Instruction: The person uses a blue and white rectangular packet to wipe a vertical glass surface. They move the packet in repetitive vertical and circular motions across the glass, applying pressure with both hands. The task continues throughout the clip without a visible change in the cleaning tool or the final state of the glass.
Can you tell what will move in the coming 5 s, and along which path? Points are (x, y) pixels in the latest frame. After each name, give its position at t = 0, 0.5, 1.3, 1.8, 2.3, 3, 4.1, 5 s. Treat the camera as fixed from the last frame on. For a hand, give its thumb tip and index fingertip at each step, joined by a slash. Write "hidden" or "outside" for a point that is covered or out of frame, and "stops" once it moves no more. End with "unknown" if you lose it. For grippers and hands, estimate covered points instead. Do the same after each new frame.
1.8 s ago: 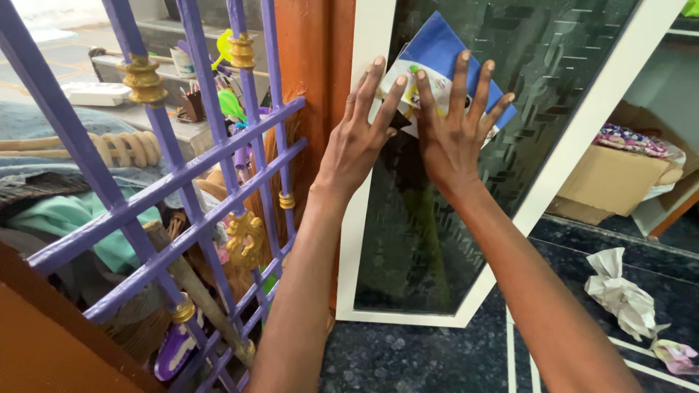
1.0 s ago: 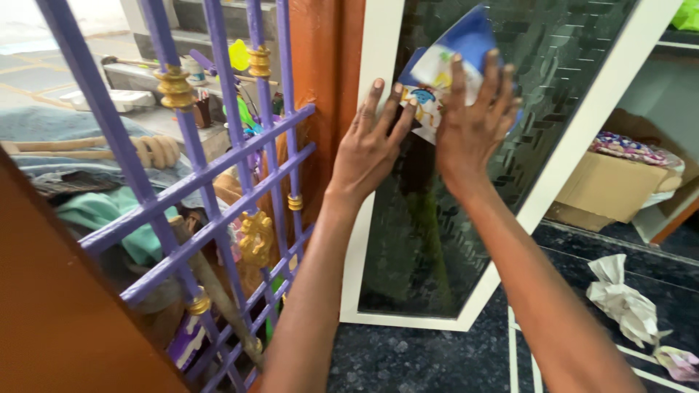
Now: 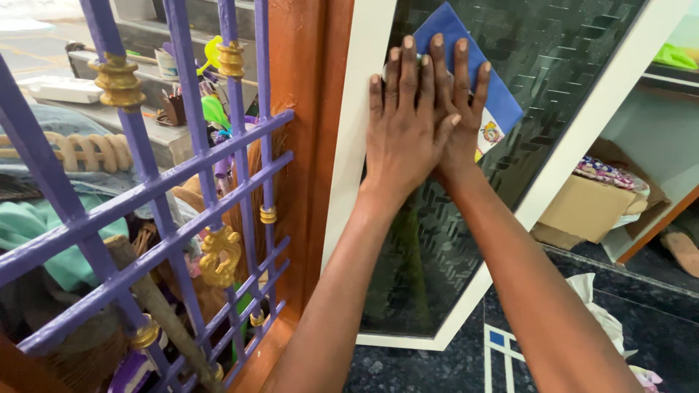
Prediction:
blue and white paper packet: (453, 93) (481, 65) (551, 101) (554, 100) (557, 81) (555, 88) (471, 84) (432, 151)
left hand: (457, 113)/(424, 57) (480, 91)/(436, 45) (589, 128)/(587, 53) (599, 141)/(607, 59) (594, 125)/(635, 43) (601, 137)/(644, 52) (514, 92)/(521, 36) (477, 172)/(477, 121)
right hand: (409, 95)/(419, 50) (432, 81)/(423, 42) (518, 111)/(530, 81) (508, 124)/(564, 93) (500, 122)/(564, 87) (484, 145)/(522, 122) (406, 181)/(419, 141) (404, 250)/(411, 216)

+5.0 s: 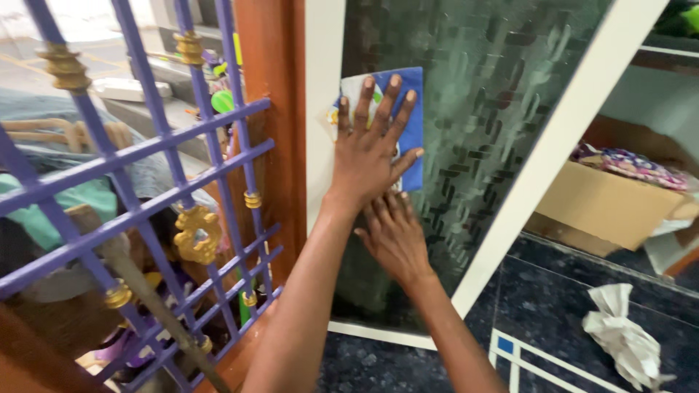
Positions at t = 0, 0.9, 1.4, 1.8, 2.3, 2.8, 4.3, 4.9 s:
blue and white paper packet: (379, 129) (482, 164) (435, 177) (377, 180) (386, 189) (450, 202) (366, 260) (419, 236)
left hand: (421, 150)/(412, 95) (514, 178)/(529, 137) (469, 187)/(478, 154) (407, 186)/(405, 156) (421, 191)/(410, 162) (475, 207)/(480, 180) (383, 272)/(390, 252) (445, 250)/(454, 224)
right hand: (359, 231)/(367, 197) (434, 258)/(451, 224) (382, 259)/(407, 225) (349, 263)/(366, 230) (385, 271)/(395, 243) (429, 277)/(447, 252) (350, 339)/(354, 303) (395, 307)/(407, 277)

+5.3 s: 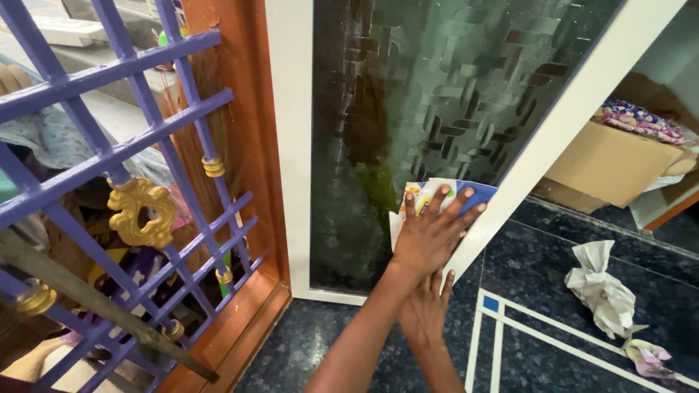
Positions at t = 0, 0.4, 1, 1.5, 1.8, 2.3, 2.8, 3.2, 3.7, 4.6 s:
blue and white paper packet: (439, 218) (430, 235) (405, 255) (357, 197) (351, 222) (349, 251) (345, 272) (373, 272) (407, 279) (413, 278)
left hand: (463, 228)/(482, 204) (449, 252)/(467, 226) (407, 272)/(434, 250) (383, 208)/(402, 179) (367, 230)/(379, 210) (364, 258)/(371, 242) (359, 275)/(371, 262) (385, 276)/(401, 264) (415, 294)/(434, 273) (419, 282)/(444, 266)
right hand: (396, 287)/(414, 259) (396, 307)/(411, 274) (379, 323)/(388, 294) (322, 282)/(333, 250) (314, 298)/(327, 270) (326, 322)/(333, 295) (326, 331)/(337, 302) (352, 331)/(365, 306) (389, 334)/(401, 308) (387, 332)/(409, 305)

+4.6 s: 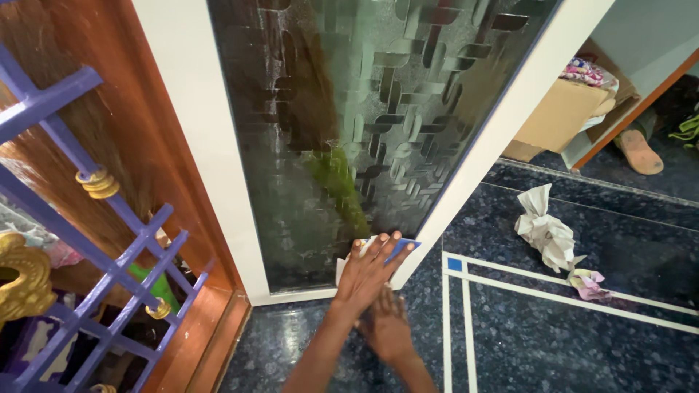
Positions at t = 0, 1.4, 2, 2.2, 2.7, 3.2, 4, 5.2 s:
blue and white paper packet: (377, 260) (375, 267) (388, 259) (398, 255) (405, 251) (399, 238) (428, 188) outside
left hand: (385, 264)/(409, 244) (384, 271)/(409, 255) (401, 251)/(431, 227) (414, 234)/(441, 205) (413, 238)/(415, 227) (401, 262)/(416, 231) (436, 214)/(463, 174) outside
right hand: (358, 322)/(376, 288) (355, 329)/(362, 303) (365, 291)/(397, 260) (375, 285)/(401, 247) (370, 296)/(391, 257) (376, 292)/(392, 253) (398, 253)/(419, 210) outside

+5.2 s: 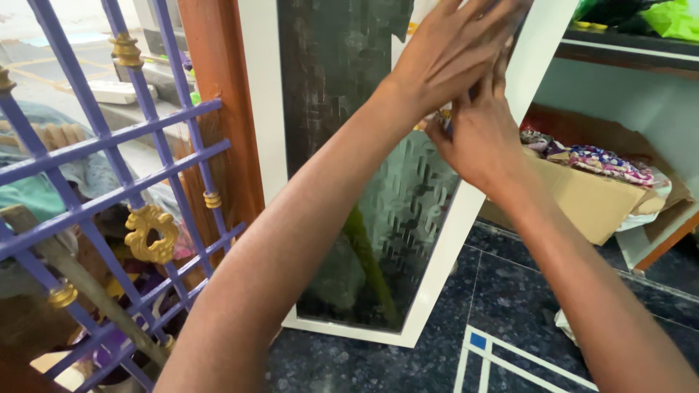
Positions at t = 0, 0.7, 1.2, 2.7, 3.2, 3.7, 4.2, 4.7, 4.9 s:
blue and white paper packet: (461, 55) (460, 47) (466, 49) (329, 46) (318, 52) (321, 76) (319, 94) (327, 116) (327, 124)
left hand: (481, 46)/outside (493, 45)/outside (499, 56)/outside unknown
right hand: (422, 125)/(452, 60) (450, 115)/(445, 82) (438, 134)/(457, 77) (292, 126)/(326, 63) (280, 131)/(302, 75) (276, 154)/(285, 114) (277, 177)/(289, 135) (286, 203)/(299, 163) (289, 214)/(302, 176)

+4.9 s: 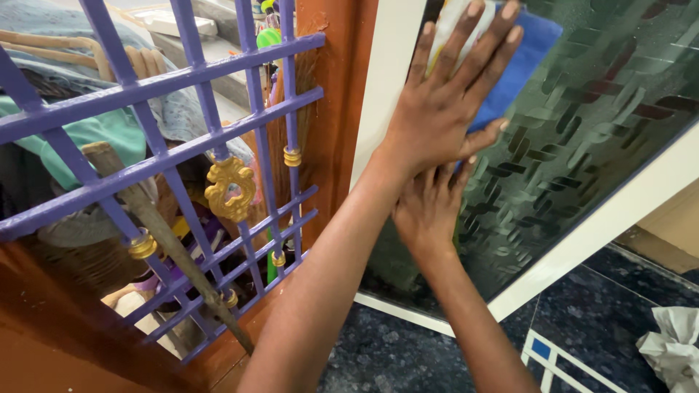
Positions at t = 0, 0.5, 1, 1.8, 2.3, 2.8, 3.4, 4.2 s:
blue and white paper packet: (478, 76) (459, 112) (449, 143) (462, 125) (468, 94) (486, 91) (496, 81) (517, 59)
left hand: (503, 120)/(514, 36) (483, 153)/(488, 83) (475, 174)/(477, 116) (508, 152)/(490, 79) (482, 121)/(499, 51) (500, 128)/(545, 59) (518, 123)/(556, 60) (526, 133)/(574, 51)
right hand: (389, 185)/(414, 141) (382, 207)/(402, 169) (385, 227)/(402, 191) (399, 226)/(402, 182) (395, 210)/(395, 167) (400, 201)/(413, 165) (400, 193)/(417, 146) (403, 186)/(421, 144)

